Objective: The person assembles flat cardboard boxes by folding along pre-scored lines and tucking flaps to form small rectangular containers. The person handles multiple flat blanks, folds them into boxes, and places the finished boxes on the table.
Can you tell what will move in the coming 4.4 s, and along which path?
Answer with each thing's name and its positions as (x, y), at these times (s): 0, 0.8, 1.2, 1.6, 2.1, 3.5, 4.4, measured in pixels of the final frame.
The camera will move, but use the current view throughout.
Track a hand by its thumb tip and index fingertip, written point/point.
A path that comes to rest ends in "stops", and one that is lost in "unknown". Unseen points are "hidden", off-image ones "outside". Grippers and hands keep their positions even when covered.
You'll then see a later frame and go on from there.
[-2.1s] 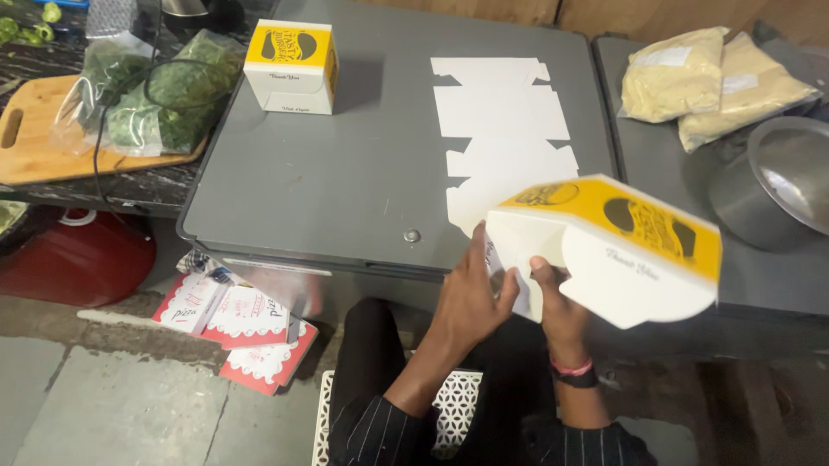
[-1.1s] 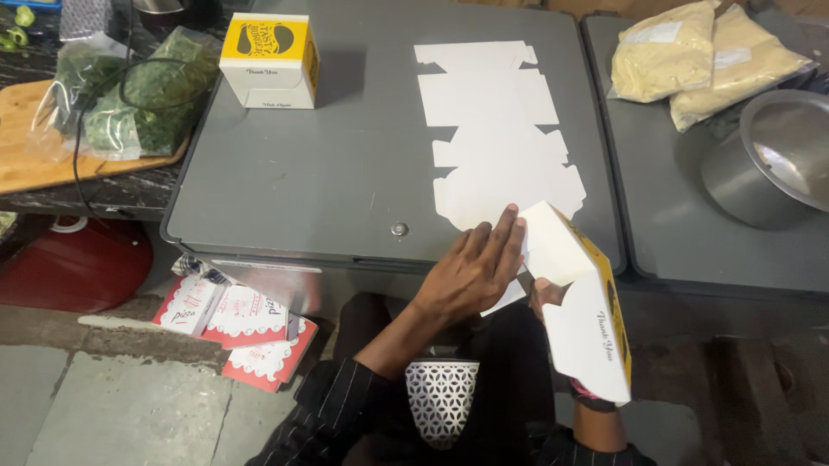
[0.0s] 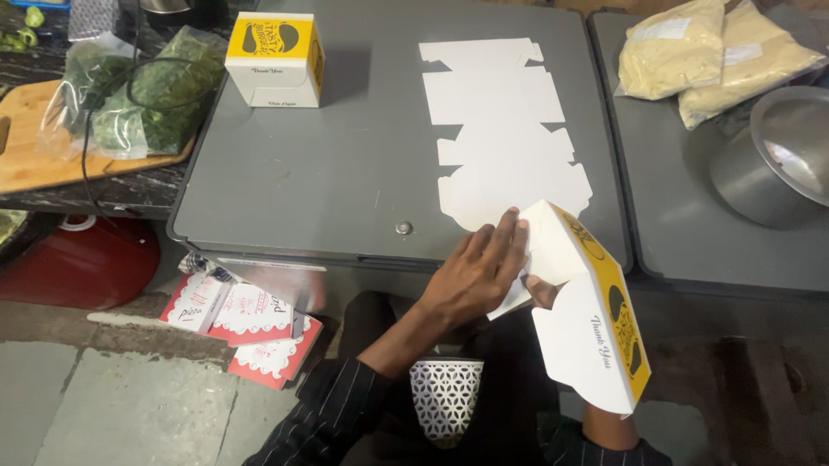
yellow and white burger box: (573, 291) (521, 253) (564, 259) (569, 259) (567, 262) (523, 247) (532, 182)
left hand: (519, 262)/(519, 221) (455, 215)/(452, 207) (448, 259)/(426, 201) (510, 326)/(430, 252) (506, 321)/(448, 254) (498, 297)/(457, 259) (469, 225)/(436, 208)
right hand: (544, 298)/(556, 292) (560, 279)/(544, 284) (559, 266)/(579, 256) (552, 287)/(571, 273) (548, 295)/(562, 289) (530, 282)/(534, 284) (541, 247)/(526, 218)

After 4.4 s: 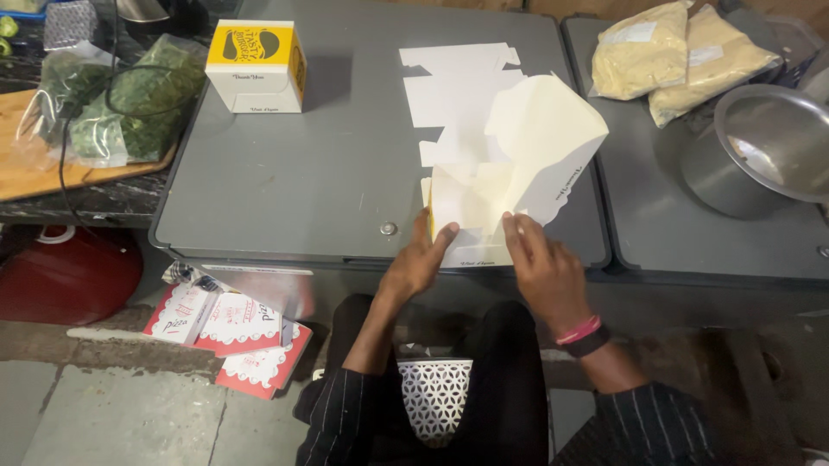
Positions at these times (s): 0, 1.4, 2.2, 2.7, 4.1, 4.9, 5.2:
yellow and white burger box: (512, 181) (517, 161) (523, 160) (525, 158) (532, 189) (553, 231) (547, 231)
left hand: (453, 224)/(420, 209) (492, 217)/(502, 219) (493, 240)/(497, 217) (487, 235)/(483, 238) (486, 179)/(458, 132) (505, 209)/(505, 175) (503, 211)/(504, 181)
right hand: (523, 244)/(507, 215) (523, 221)/(515, 221) (535, 213)/(521, 208) (527, 215)/(517, 208) (540, 243)/(576, 242) (595, 236)/(598, 233) (615, 256)/(601, 214)

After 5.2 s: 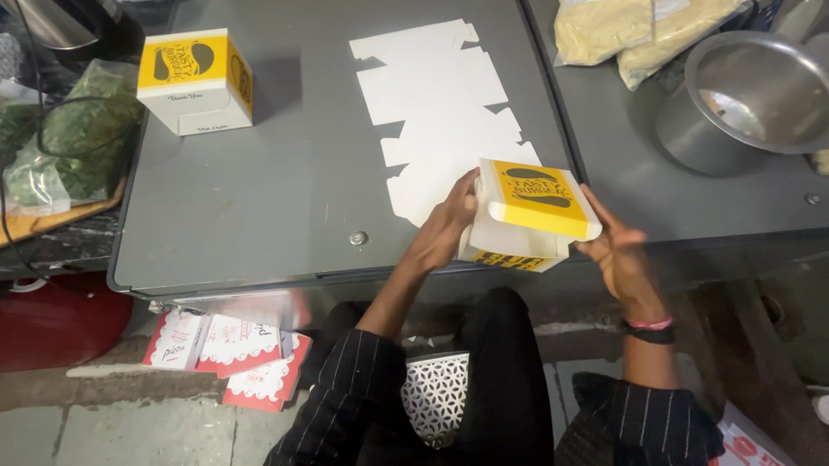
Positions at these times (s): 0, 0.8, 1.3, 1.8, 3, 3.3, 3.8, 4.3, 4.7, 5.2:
yellow and white burger box: (525, 217) (520, 213) (517, 212) (516, 209) (511, 198) (521, 195) (486, 191) stops
left hand: (474, 205)/(475, 169) (486, 232)/(480, 187) (475, 240)/(487, 214) (479, 239)/(486, 214) (469, 228)/(474, 208) (512, 239)/(499, 214) (501, 241)/(534, 182) (463, 240)/(505, 194) (492, 242)/(505, 193) (495, 242)/(510, 191)
right hand: (596, 236)/(579, 190) (554, 244)/(561, 202) (560, 242)/(565, 206) (559, 244)/(560, 219) (551, 237)/(559, 210) (548, 240)/(570, 206) (493, 251)/(515, 234) (497, 242)/(510, 235) (497, 241)/(508, 234) (504, 244)/(518, 235)

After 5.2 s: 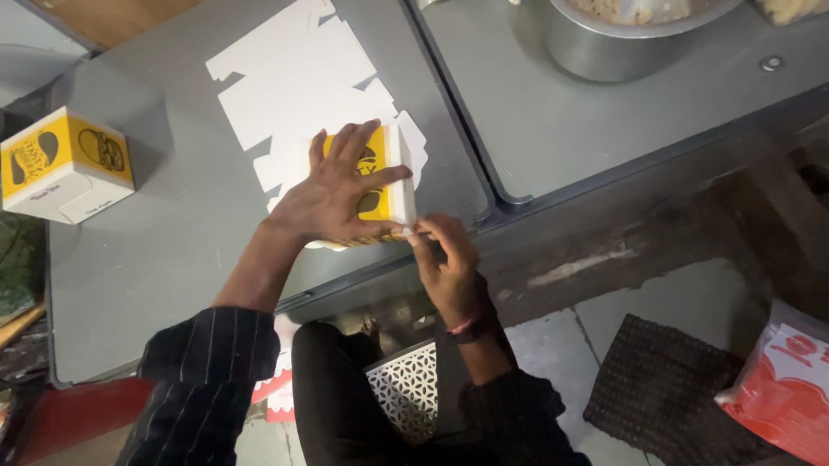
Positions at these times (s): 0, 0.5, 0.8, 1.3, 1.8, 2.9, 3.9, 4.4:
yellow and white burger box: (368, 181) (367, 186) (374, 186) (396, 218) (396, 338) (107, 238) stops
flat burger box blank: (307, 101) (307, 101) (307, 101) (307, 101) (307, 101) (321, 121) (361, 189) (374, 252)
left hand: (401, 237)/(409, 173) (331, 165)/(335, 139) (352, 245)/(348, 219) (410, 292)/(396, 263) (373, 389)/(295, 328) (340, 399)/(314, 381) (400, 314)/(374, 281) (362, 328)/(388, 306)
right hand: (411, 235)/(420, 223) (429, 227)/(434, 218) (431, 226)/(421, 209) (413, 283)/(468, 205) (464, 306)/(443, 264) (353, 251)/(363, 187) (468, 208)/(474, 197) (506, 228)/(508, 202)

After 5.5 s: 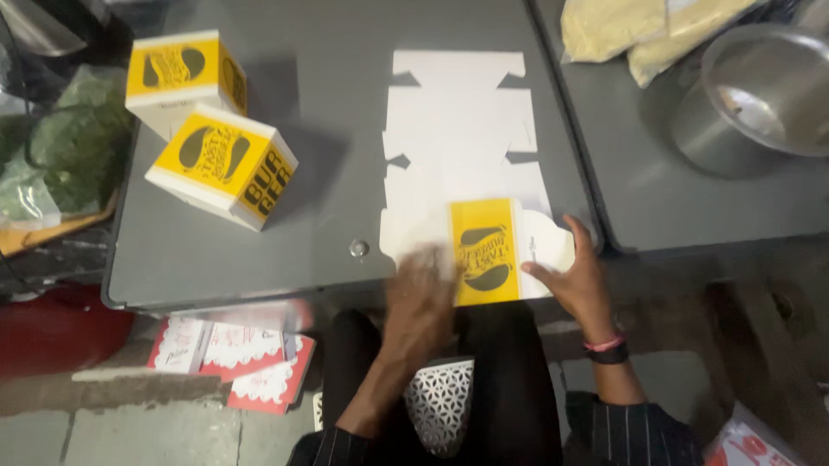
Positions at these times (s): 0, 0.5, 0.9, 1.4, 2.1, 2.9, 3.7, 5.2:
flat burger box blank: (473, 227) (471, 218) (468, 222) (478, 237) (475, 227) (487, 228) (589, 225) (475, 202)
left hand: (442, 299)/(455, 266) (460, 302)/(464, 287) (461, 305)/(467, 291) (485, 325)/(500, 267) (488, 287)/(492, 269) (409, 198)/(382, 178) (459, 238)/(479, 216) (529, 322)/(542, 281)
right hand: (523, 265)/(565, 220) (491, 304)/(488, 291) (510, 288)/(504, 276) (516, 350)/(512, 346) (483, 258)/(519, 206) (515, 281)/(558, 224) (591, 291)/(576, 285) (547, 285)/(548, 262)

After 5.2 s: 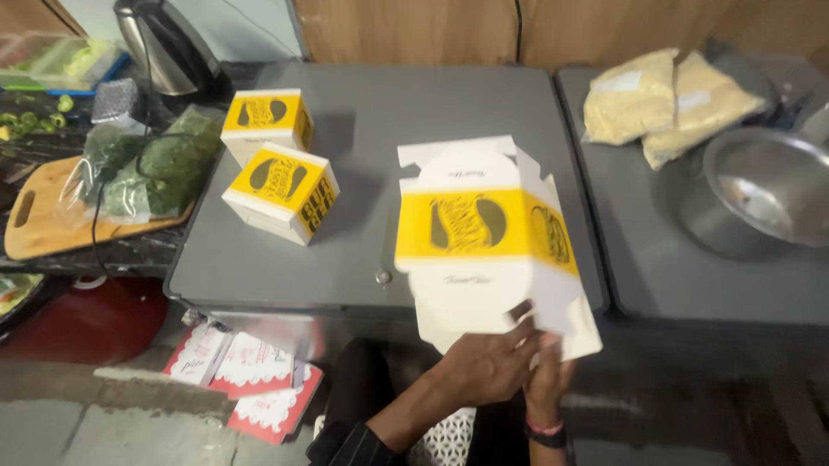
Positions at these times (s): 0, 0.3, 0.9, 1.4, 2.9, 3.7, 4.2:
flat burger box blank: (490, 246) (518, 257) (503, 222) (502, 228) (532, 196) (523, 212) (506, 224)
left hand: (531, 367)/(547, 330) (469, 356)/(478, 306) (485, 311)/(504, 298) (491, 334)/(507, 323) (496, 287)/(503, 274) (492, 298)/(503, 287) (486, 319)/(500, 311)
right hand: (555, 341)/(558, 320) (555, 297)/(566, 282) (524, 321)/(578, 301) (528, 328)/(567, 291) (515, 288)/(528, 271) (512, 293)/(512, 283) (497, 311)/(495, 297)

